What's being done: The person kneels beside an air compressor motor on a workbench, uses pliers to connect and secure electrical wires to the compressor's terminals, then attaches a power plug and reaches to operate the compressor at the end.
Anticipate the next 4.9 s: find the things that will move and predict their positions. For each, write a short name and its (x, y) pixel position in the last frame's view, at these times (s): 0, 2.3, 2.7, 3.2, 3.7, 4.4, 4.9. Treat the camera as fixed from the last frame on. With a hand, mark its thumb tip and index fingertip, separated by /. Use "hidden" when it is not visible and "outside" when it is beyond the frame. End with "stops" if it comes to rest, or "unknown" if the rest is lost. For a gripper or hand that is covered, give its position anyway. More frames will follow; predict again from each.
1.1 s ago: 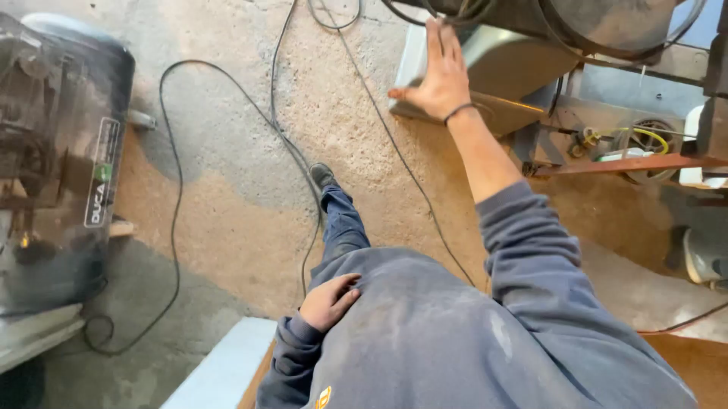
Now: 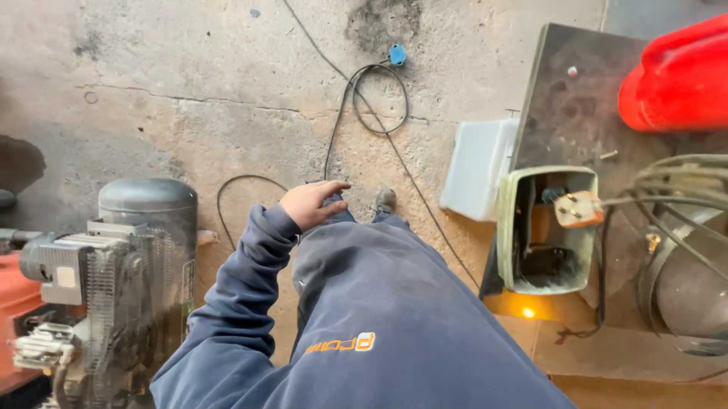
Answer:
blue power socket on black cord: (397, 55) outside outside outside outside outside outside
coiled cable with orange plug and alligator clips: (671, 193) outside outside outside outside outside outside
left hand: (344, 206)/(347, 186) outside outside outside outside outside outside

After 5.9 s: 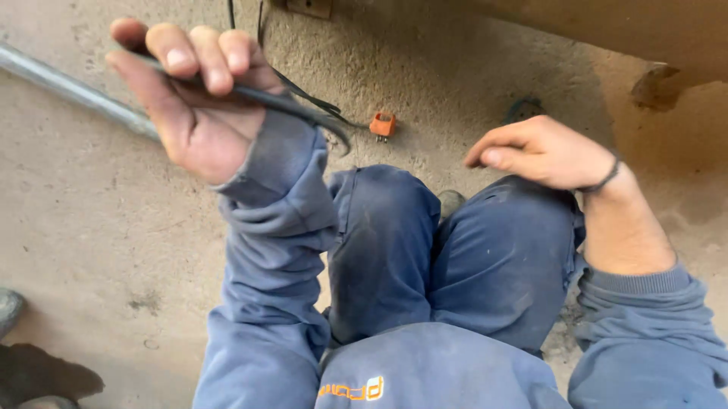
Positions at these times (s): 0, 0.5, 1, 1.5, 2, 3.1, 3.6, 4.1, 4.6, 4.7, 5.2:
coiled cable with orange plug and alligator clips: (267, 100) (293, 137) (342, 229) outside outside hidden hidden hidden hidden hidden hidden
left hand: (118, 77)/(137, 43) (267, 262)/(286, 260) (214, 228)/(200, 210) outside unknown
right hand: (481, 162)/(462, 156) (393, 170)/(395, 156) (538, 229)/(566, 214) outside unknown

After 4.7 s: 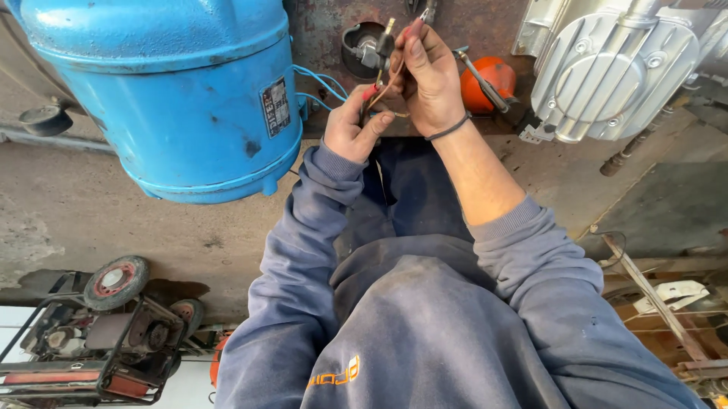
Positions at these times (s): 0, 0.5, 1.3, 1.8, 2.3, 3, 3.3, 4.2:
coiled cable with orange plug and alligator clips: (381, 89) (378, 89) (381, 140) (368, 88) (371, 89) (380, 73) (382, 59) (385, 70)
blue motor wire: (318, 77) (318, 77) (318, 77) (314, 70) (310, 72) (310, 66) stops
left hand: (393, 117)/(385, 87) (378, 114)/(375, 86) (356, 148)/(362, 141) (365, 78)/(358, 46) (370, 72)/(360, 63) (383, 56)/(382, 60) (389, 55)/(382, 62) (395, 59)/(384, 54)
right hand: (415, 46)/(401, 41) (411, 85)/(427, 67) (394, 102)/(406, 102) (371, 89)/(383, 85) (375, 88)/(384, 84) (399, 63)/(397, 66) (395, 52)/(403, 49) (409, 50)/(406, 56)

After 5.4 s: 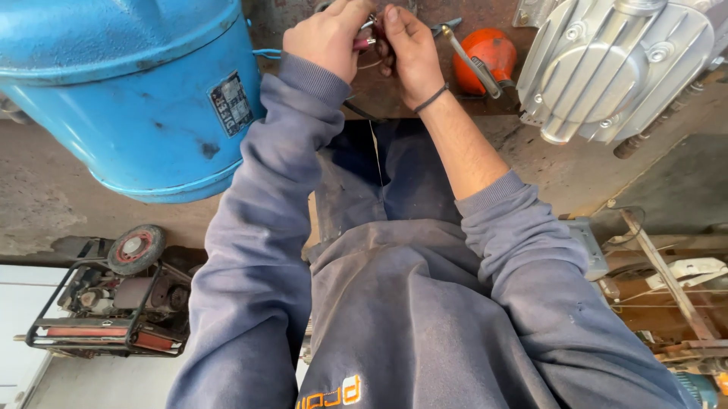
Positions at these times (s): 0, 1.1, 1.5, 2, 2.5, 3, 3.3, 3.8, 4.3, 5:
coiled cable with orange plug and alligator clips: (370, 45) (374, 136) (371, 138) (374, 137) (375, 128) (376, 127) (372, 130) (363, 131) (354, 133) (359, 125)
blue motor wire: (270, 52) (312, 77) stops
blue motor wire: hidden (324, 100) (324, 100) (322, 106) (327, 108) (327, 106) (327, 109) (316, 118) (314, 120) (320, 109)
left hand: (359, 37)/(367, 18) (369, 198)/(368, 142) (343, 132)/(353, 114) (345, 116)/(357, 106) (351, 115)/(367, 105) (356, 116)/(368, 111) (355, 119)/(366, 117) (351, 128)/(361, 124) (348, 134)/(357, 131) (315, 142)/(309, 127)
right hand: (391, 10)/(378, 28) (369, 151)/(378, 131) (366, 136)/(365, 121) (378, 138)/(377, 138) (378, 133)/(374, 128) (395, 115)/(378, 124) (394, 107)/(381, 131) (364, 123)/(373, 125) (353, 142)/(356, 131) (399, 76)/(393, 74)

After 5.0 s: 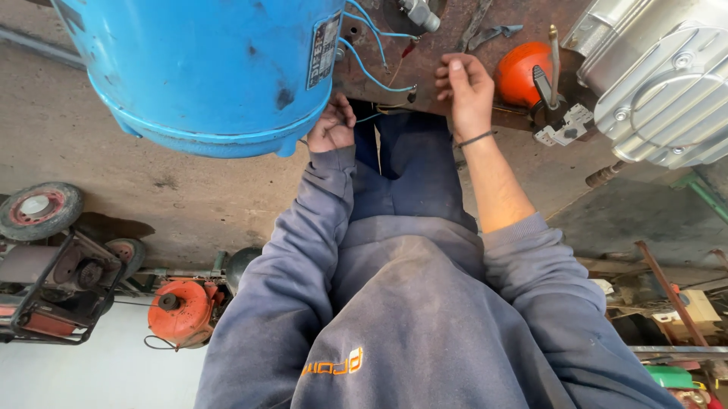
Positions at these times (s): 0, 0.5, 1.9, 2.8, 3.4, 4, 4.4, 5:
coiled cable with orange plug and alligator clips: (387, 110) (400, 109) (414, 100) (426, 100) (420, 102) (418, 106) (412, 107) (419, 93)
blue motor wire: (381, 32) (387, 54) (401, 50) (408, 45) (403, 51) (405, 34) (401, 49) (400, 39)
short blue motor wire: (373, 32) (373, 32) (393, 40) (398, 37) (391, 39) (392, 33) (389, 28) (383, 29)
left hand: (335, 119)/(331, 101) (382, 88)/(366, 86) (389, 89)/(394, 78) (401, 78)/(407, 72) (397, 82)/(402, 70) (401, 80)/(405, 64) (399, 73)/(403, 60) (396, 88)/(394, 57)
right hand: (451, 66)/(441, 63) (395, 87)/(390, 70) (414, 78)/(413, 76) (418, 71)/(419, 74) (413, 84)/(422, 68) (410, 58)/(417, 63) (413, 69)/(420, 51) (418, 64)/(430, 39)

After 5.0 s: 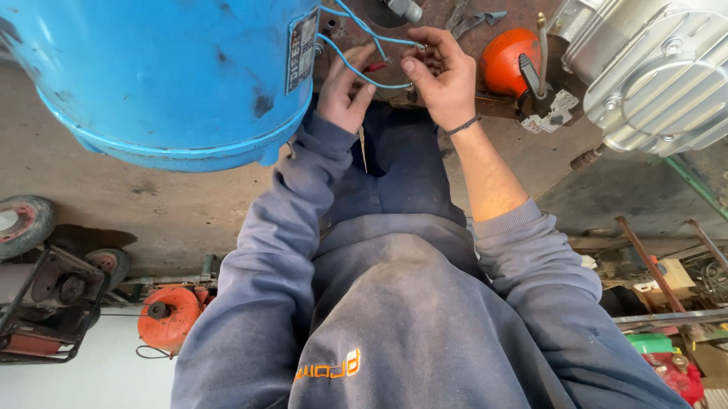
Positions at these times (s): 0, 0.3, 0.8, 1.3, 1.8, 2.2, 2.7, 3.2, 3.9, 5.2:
coiled cable with orange plug and alligator clips: (404, 91) (406, 94) (392, 86) (405, 83) (402, 84) (393, 91) (395, 99) (401, 85) (393, 97) (385, 112)
blue motor wire: (381, 38) (384, 34) hidden hidden hidden outside outside outside outside hidden
blue motor wire: (358, 74) (354, 75) (328, 88) (344, 93) (338, 94) stops
short blue motor wire: (370, 32) (370, 32) (370, 32) (370, 32) (370, 32) (370, 32) (370, 32) (354, 46) (351, 26) (363, 27)
left hand: (379, 87)/(376, 55) (377, 98)/(390, 90) (328, 115)/(340, 131) (340, 98)/(365, 95) (317, 81)/(332, 71) (329, 82)/(335, 75) (329, 86)/(322, 53) (351, 77)/(348, 58) (356, 72)/(354, 35) (308, 164)/(310, 154)
right hand: (401, 62)/(412, 35) (415, 45)/(418, 39) unknown

